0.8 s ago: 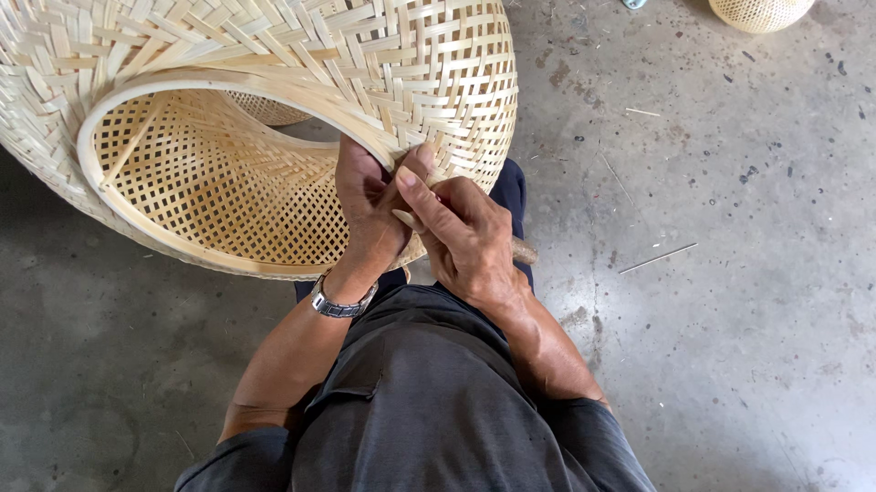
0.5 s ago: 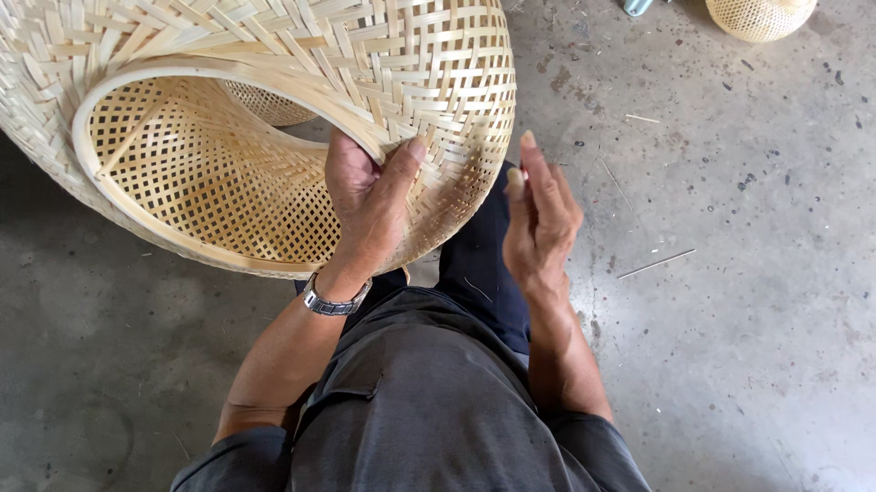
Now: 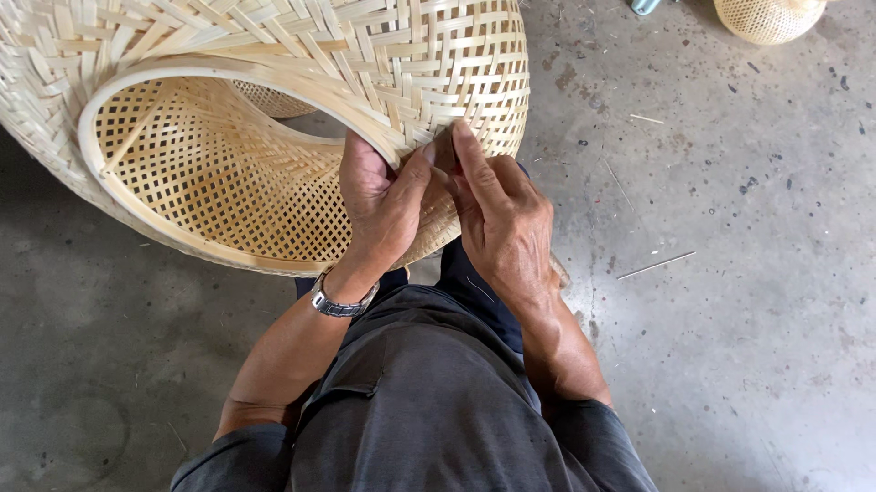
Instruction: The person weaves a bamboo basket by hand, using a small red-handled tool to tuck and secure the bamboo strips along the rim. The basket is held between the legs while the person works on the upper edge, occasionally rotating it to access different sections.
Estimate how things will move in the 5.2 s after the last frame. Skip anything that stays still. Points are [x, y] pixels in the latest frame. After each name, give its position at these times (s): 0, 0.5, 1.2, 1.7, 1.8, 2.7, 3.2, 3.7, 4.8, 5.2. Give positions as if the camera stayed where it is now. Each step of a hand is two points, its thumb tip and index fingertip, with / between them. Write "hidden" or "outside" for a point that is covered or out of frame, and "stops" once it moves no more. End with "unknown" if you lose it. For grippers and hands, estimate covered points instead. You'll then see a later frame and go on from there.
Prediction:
large woven bamboo basket: [267, 123] [247, 124] [262, 122] stops
small red-handled tool: hidden hidden [481, 212] [498, 206] [498, 203] [485, 192] [477, 186] [463, 171] [481, 187] [509, 198]
left hand: [427, 149]/[403, 112] [365, 140]/[363, 143] [402, 132]/[396, 121] [401, 139]/[395, 123] [400, 137]/[400, 134] [405, 133]/[402, 134] [415, 136]/[411, 133] [415, 136]/[412, 130] [417, 138]/[411, 128] [421, 145]/[410, 131]
right hand: [454, 181]/[470, 128] [512, 168]/[527, 127] [455, 211]/[476, 155] [457, 195]/[470, 150] [457, 193]/[469, 153] [491, 185]/[491, 141] [457, 188]/[471, 170] [461, 182]/[466, 166] [464, 187]/[476, 171] [462, 182]/[475, 152]

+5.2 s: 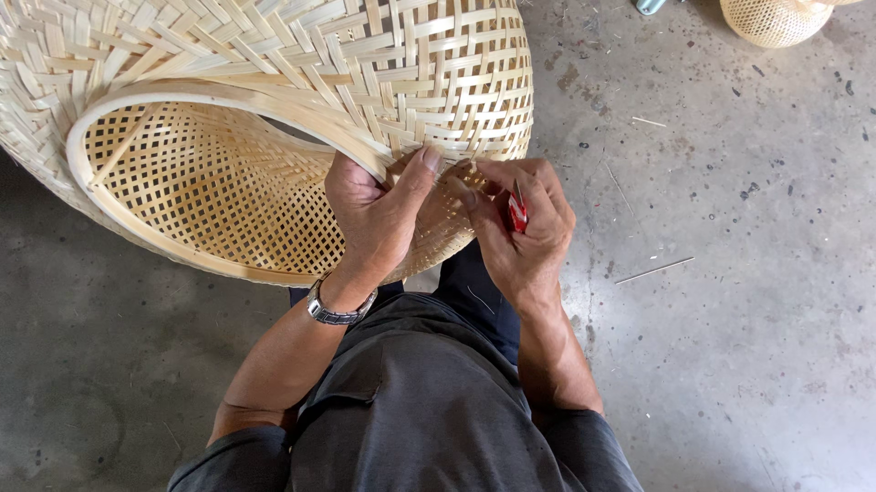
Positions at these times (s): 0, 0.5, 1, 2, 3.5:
large woven bamboo basket: [268, 134] [269, 134] [264, 131] [261, 135] [283, 122]
small red-handled tool: [516, 210] [510, 197] hidden hidden [486, 165]
left hand: [428, 155]/[416, 140] [429, 157]/[416, 139] [420, 135]/[412, 130] [423, 130]/[414, 121] [351, 81]/[342, 32]
right hand: [468, 193]/[482, 163] [462, 178]/[471, 160] [495, 201]/[507, 150] [462, 172]/[478, 136] [482, 170]/[488, 158]

